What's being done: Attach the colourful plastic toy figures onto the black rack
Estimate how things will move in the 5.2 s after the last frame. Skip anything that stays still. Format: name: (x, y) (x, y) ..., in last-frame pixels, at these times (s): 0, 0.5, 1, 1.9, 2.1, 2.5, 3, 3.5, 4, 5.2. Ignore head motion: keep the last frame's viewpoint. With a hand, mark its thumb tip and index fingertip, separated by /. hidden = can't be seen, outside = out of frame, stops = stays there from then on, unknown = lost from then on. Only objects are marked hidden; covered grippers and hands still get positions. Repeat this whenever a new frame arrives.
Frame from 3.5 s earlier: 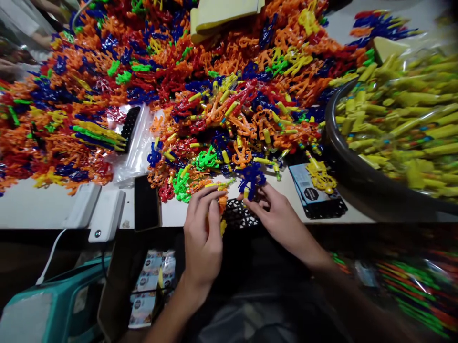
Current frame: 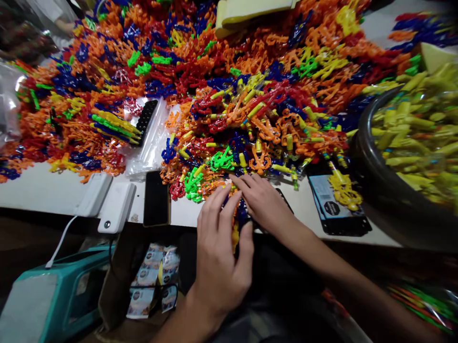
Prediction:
black plastic rack: (281, 198) (260, 217) (256, 214) (262, 213) (263, 213) (257, 215) (250, 217) (273, 210) (281, 213) (272, 214)
orange toy figure: (214, 184) (251, 186) (294, 208) (245, 240) (245, 241) hidden hidden hidden hidden hidden
orange toy figure: hidden hidden hidden hidden hidden (221, 195) (268, 202) (245, 211) (237, 206) (239, 198)
blue toy figure: hidden hidden hidden hidden hidden hidden (240, 180) (240, 180) (240, 180) (259, 223)
left hand: (244, 225)/(242, 193) (239, 223)/(247, 202) (236, 227)/(248, 199) (213, 209)/(233, 193) (211, 211)/(229, 192) (255, 231)/(252, 204) (236, 230)/(238, 198) (233, 228)/(238, 199) stops
right hand: (251, 194)/(230, 179) (263, 192)/(258, 190) (258, 216)/(253, 202) (246, 237)/(232, 224) (250, 236)/(234, 222) (251, 203)/(231, 187) (250, 210)/(245, 203) (245, 216)/(229, 201) (246, 212)/(230, 202) (250, 226)/(236, 203)

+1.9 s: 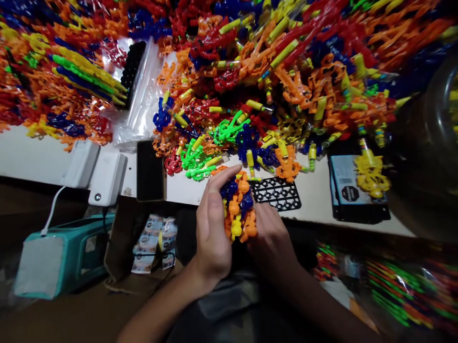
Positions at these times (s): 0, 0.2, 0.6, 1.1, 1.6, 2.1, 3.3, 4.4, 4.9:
black plastic rack: (272, 195) (273, 195) (264, 197) (255, 199) (284, 193) (294, 197) (283, 197) (274, 198) (265, 191)
orange toy figure: hidden hidden (222, 173) (278, 182) (249, 191) (240, 185) (244, 177) stops
blue toy figure: hidden hidden hidden (247, 156) (247, 156) (247, 156) (264, 205) (248, 195) (248, 195)
orange toy figure: (287, 166) (287, 166) (287, 166) (287, 166) (287, 166) (287, 166) (287, 166) (295, 167) (304, 190)
left hand: (212, 190)/(239, 171) (209, 191)/(233, 169) (261, 215)/(261, 185) (239, 213)/(244, 177) (236, 211)/(244, 178) (236, 210)/(247, 178) (233, 211)/(247, 175) (236, 201)/(249, 175) (244, 197)/(251, 168)
right hand: (246, 218)/(233, 204) (251, 217)/(235, 202) (256, 182)/(234, 164) (255, 191)/(249, 183) (247, 196)/(231, 180) (250, 192)/(232, 180) (252, 207)/(239, 182) (292, 155)/(272, 144) (268, 201)/(258, 194)

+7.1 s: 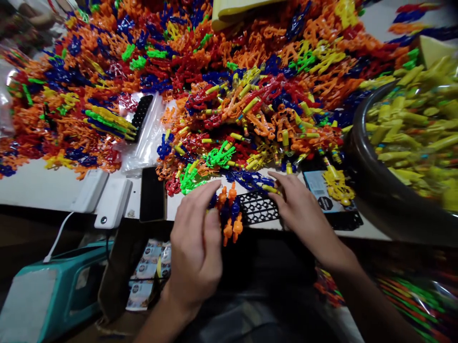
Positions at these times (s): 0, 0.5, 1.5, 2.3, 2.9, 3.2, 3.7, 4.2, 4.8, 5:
black plastic rack: (254, 208) (254, 209) (255, 212) (268, 201) (266, 206) (267, 206) (258, 207) (258, 208) (265, 203) (263, 202)
blue toy figure: (255, 182) (263, 195) (243, 196) stops
blue toy figure: (235, 176) (235, 176) (236, 174) (261, 214) (247, 213) stops
yellow toy figure: (338, 187) (338, 187) (338, 187) (338, 187) (338, 187) (333, 176) (271, 204) (278, 213) (262, 227) (262, 231)
left hand: (214, 211)/(223, 184) (237, 215)/(241, 190) (243, 212)/(243, 189) (228, 208)/(239, 189) stops
right hand: (271, 190)/(265, 174) (246, 202)/(239, 189) (254, 183)/(245, 165) (253, 217)/(250, 188) (295, 202)/(290, 180) (322, 194)/(319, 178) (292, 207)/(263, 184) (292, 203)/(265, 193) (250, 229)/(246, 203) (254, 234)/(247, 207)

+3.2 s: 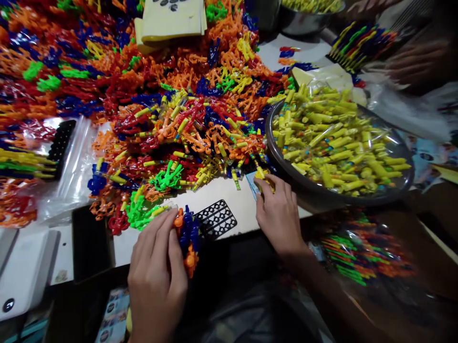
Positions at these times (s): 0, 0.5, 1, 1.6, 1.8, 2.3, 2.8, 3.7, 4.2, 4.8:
black plastic rack: (213, 221) (205, 225) (205, 226) (211, 219) (209, 219) (207, 220) (218, 218) (211, 207) (203, 223) (207, 228)
yellow toy figure: (263, 177) (220, 217) (228, 223) (216, 242) (216, 247) (207, 251) (209, 250) (189, 250) stops
left hand: (174, 236)/(181, 211) (173, 237)/(182, 213) (174, 237)/(181, 212) (175, 236)/(183, 213) (175, 238)/(181, 213) (177, 237)/(180, 213) (130, 248)/(137, 212) (175, 233)/(184, 218) (175, 245)/(181, 216) (186, 250)/(182, 215)
right hand: (261, 194)/(256, 180) (240, 212)/(210, 198) (240, 209)/(216, 205) (211, 245)/(201, 220) (215, 248)/(201, 225) (211, 252)/(197, 226) (215, 249)/(196, 239) (199, 223)/(178, 209) (206, 195)/(193, 186) (218, 191)/(216, 184)

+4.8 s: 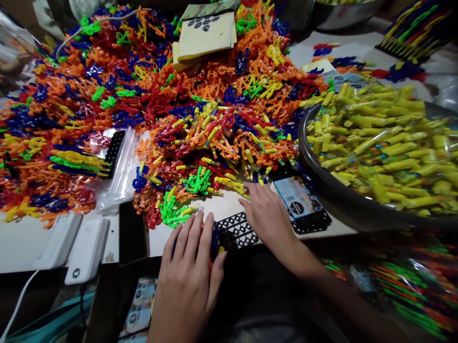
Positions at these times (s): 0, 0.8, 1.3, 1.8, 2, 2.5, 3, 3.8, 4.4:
black plastic rack: (235, 232) (231, 227) (233, 225) (233, 224) (230, 226) (222, 228) (227, 227) (235, 224) (236, 225)
yellow toy figure: (233, 184) (269, 198) (284, 189) (271, 193) (259, 199) (243, 216) (224, 217) (217, 217) (217, 217)
left hand: (216, 250)/(212, 216) (209, 231)/(205, 207) (211, 234)/(211, 210) (214, 233)/(211, 209) (214, 232)/(211, 209) (208, 231)/(210, 208) (208, 230)/(208, 207) (213, 233)/(218, 207) (212, 232)/(217, 208)
right hand: (244, 196)/(242, 189) (236, 210)/(238, 211) (256, 199)/(247, 192) (253, 200)/(240, 196) (243, 213)/(235, 201) (225, 221)/(219, 203) (225, 227)/(212, 211) (257, 202)/(255, 187) (292, 199)/(295, 181)

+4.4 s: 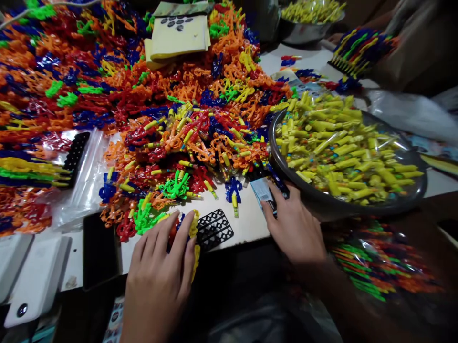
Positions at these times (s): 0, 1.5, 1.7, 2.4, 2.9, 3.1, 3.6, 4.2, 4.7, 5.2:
black plastic rack: (213, 230) hidden hidden (204, 221) (206, 231) (207, 229) (200, 227) (198, 232) (201, 231) (205, 233)
blue toy figure: (276, 181) (215, 218) (212, 221) (198, 238) stops
red toy figure: (202, 181) (202, 181) (202, 181) (202, 181) (200, 180) (212, 186) (225, 241) (202, 256) (199, 259) (197, 259)
left hand: (188, 239)/(192, 214) (189, 240)/(191, 212) (189, 239)/(192, 212) (184, 239)/(187, 212) (185, 240)/(192, 215) (184, 239)/(192, 216) (149, 250)/(160, 221) (159, 239)/(173, 221) (171, 240)/(182, 221) (182, 245)/(188, 217)
right hand: (265, 198)/(267, 181) (207, 229)/(205, 214) (208, 233)/(201, 220) (212, 240)/(196, 216) (209, 190)/(209, 174) (215, 201)/(211, 189) (213, 244)/(207, 235) (217, 254)/(199, 231) (219, 256)/(197, 229) (198, 187)/(172, 175)

